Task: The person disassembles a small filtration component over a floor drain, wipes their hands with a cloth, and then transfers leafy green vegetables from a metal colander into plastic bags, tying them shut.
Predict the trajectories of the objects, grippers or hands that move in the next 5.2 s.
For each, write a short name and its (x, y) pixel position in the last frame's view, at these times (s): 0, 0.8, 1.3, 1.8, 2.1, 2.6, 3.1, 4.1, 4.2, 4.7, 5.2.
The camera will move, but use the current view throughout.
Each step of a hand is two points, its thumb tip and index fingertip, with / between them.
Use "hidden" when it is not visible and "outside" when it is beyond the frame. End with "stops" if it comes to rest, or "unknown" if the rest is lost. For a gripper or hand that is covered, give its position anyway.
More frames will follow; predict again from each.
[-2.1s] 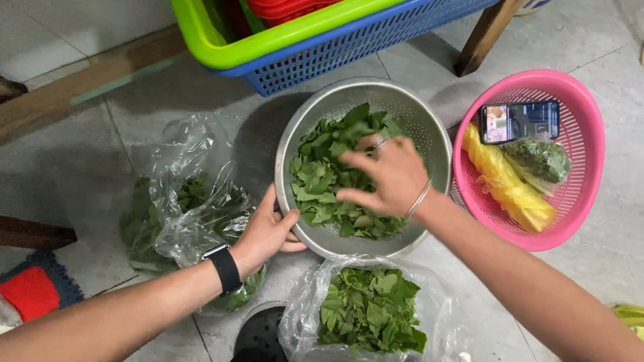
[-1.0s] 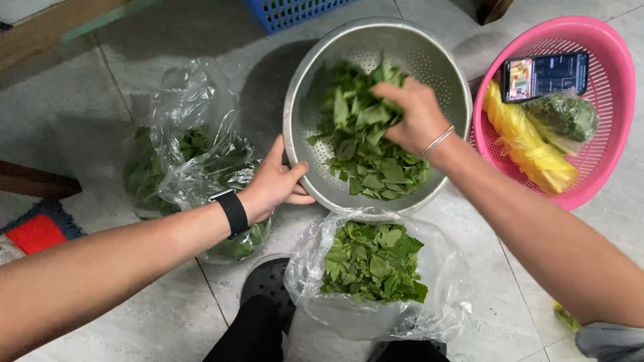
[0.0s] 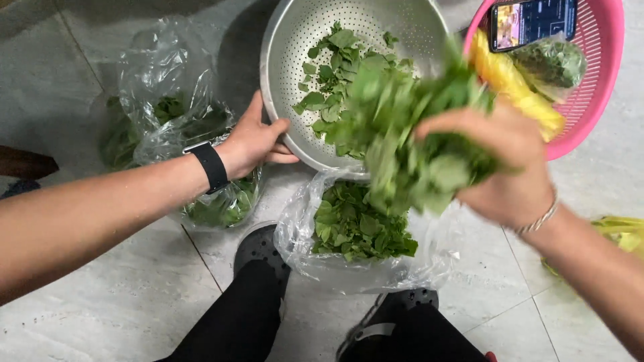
metal colander: (357, 75) (357, 77) (360, 77) (360, 77) (360, 77) (365, 88) (464, 44) outside outside outside outside
clear plastic bag of green leaves: (364, 231) (364, 231) (364, 231) (376, 233) (378, 225) (368, 227) (380, 230) (418, 175) (419, 174) (424, 177) (426, 182)
handful of green leaves: (418, 136) (373, 215) (377, 230) (377, 230) (383, 220) hidden hidden hidden hidden hidden hidden
pile of loose green leaves: (347, 90) (367, 101) (370, 102) (370, 102) (370, 102) (374, 109) (454, 85) (580, 78) (587, 76) (551, 106) (536, 109)
left hand: (287, 124)/(275, 88) (290, 126)/(262, 105) (295, 134)/(269, 143) (317, 226)/(350, 208) (307, 207)/(338, 208) (313, 202)/(330, 194) (318, 201)/(336, 180) (363, 132)/(410, 79) (361, 129)/(409, 77) (366, 133)/(412, 69) (372, 148)/(416, 71)
right hand: (404, 169)/(416, 137) (385, 271)/(338, 242) (403, 257)/(354, 234) (441, 231)/(439, 224) (441, 172)/(445, 181) (426, 125)/(427, 144) (511, 157)/(495, 164) (621, 169)/(606, 183) (623, 169)/(599, 193) (627, 171)/(597, 197) (621, 170)/(585, 197)

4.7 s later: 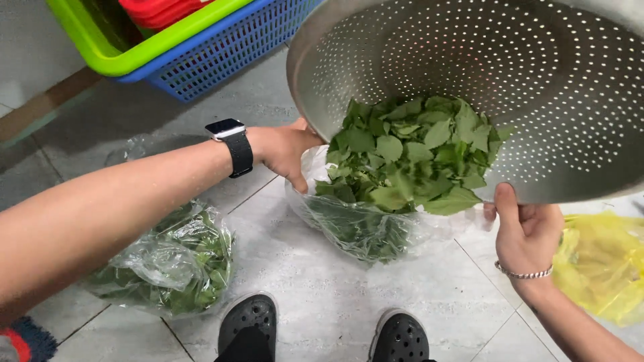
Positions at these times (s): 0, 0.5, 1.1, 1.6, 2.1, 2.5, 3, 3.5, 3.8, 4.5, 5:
metal colander: (478, 90) (476, 104) (468, 99) (463, 117) (470, 91) (487, 76) (500, 112) (599, 147) (569, 144) (578, 169) (557, 169)
clear plastic bag of green leaves: (364, 221) (366, 225) (363, 220) (368, 214) (365, 213) (368, 205) (377, 215) (409, 230) (449, 232) (351, 201) (364, 191)
pile of loose green leaves: (413, 153) (405, 156) (403, 160) (378, 174) hidden hidden hidden hidden hidden hidden hidden
left hand: (304, 196)/(331, 138) (308, 207)/(333, 140) (310, 199)/(338, 134) (310, 199)/(334, 135) (312, 195)/(339, 130) (309, 197)/(334, 144) (314, 183)/(356, 171) (367, 212)/(362, 206) (385, 222)/(386, 212) (300, 161)/(308, 147) (296, 153)/(300, 133)
right hand: (500, 184)/(490, 208) (497, 184)/(484, 210) (497, 178)/(484, 199) (500, 183)/(489, 206) (498, 176)/(494, 198) (489, 179)/(499, 196) (522, 186)/(516, 200) (568, 223)/(530, 226) (583, 226)/(572, 229) (569, 218)/(549, 219) (473, 251)/(469, 234)

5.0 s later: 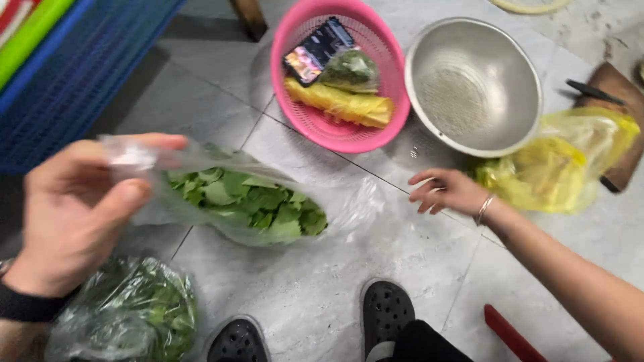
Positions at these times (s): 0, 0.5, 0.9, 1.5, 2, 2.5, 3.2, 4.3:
clear plastic bag of green leaves: (247, 199) (221, 197) (189, 213) (216, 218) (202, 239) (188, 237) (232, 257) (236, 205)
left hand: (141, 193)/(133, 171) (159, 194)/(124, 157) (187, 216)/(165, 157) (229, 178)/(191, 192) (201, 184)/(196, 189) (189, 187)/(181, 193) (230, 216)/(228, 229) (224, 230)/(193, 228)
right hand: (415, 198)/(409, 181) (314, 173)/(295, 155) (261, 165)/(233, 137) (241, 176)/(220, 133) (261, 167)/(256, 163) (252, 232)/(243, 229) (245, 223)/(234, 208) (249, 217)/(274, 215)

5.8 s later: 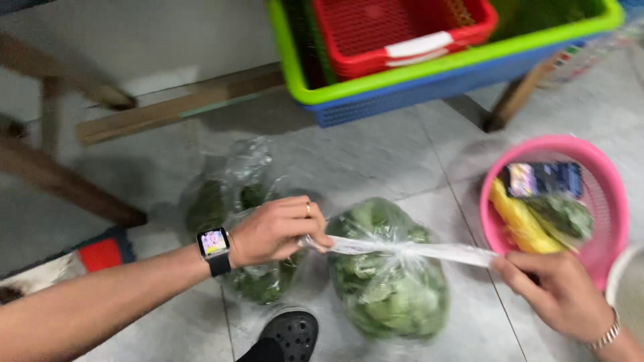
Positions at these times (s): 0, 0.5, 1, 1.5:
clear plastic bag of green leaves: (388, 274) (313, 211) (318, 208) (304, 156)
crumpled clear plastic bag of greens: (247, 226) (247, 226) (254, 233) (241, 170)
left hand: (318, 232)/(328, 246) (270, 237)/(245, 175) (284, 196)/(283, 177) (239, 176)/(244, 147)
right hand: (491, 269)/(499, 289) (337, 251)/(359, 256) (337, 222)/(341, 191) (328, 179)/(339, 141)

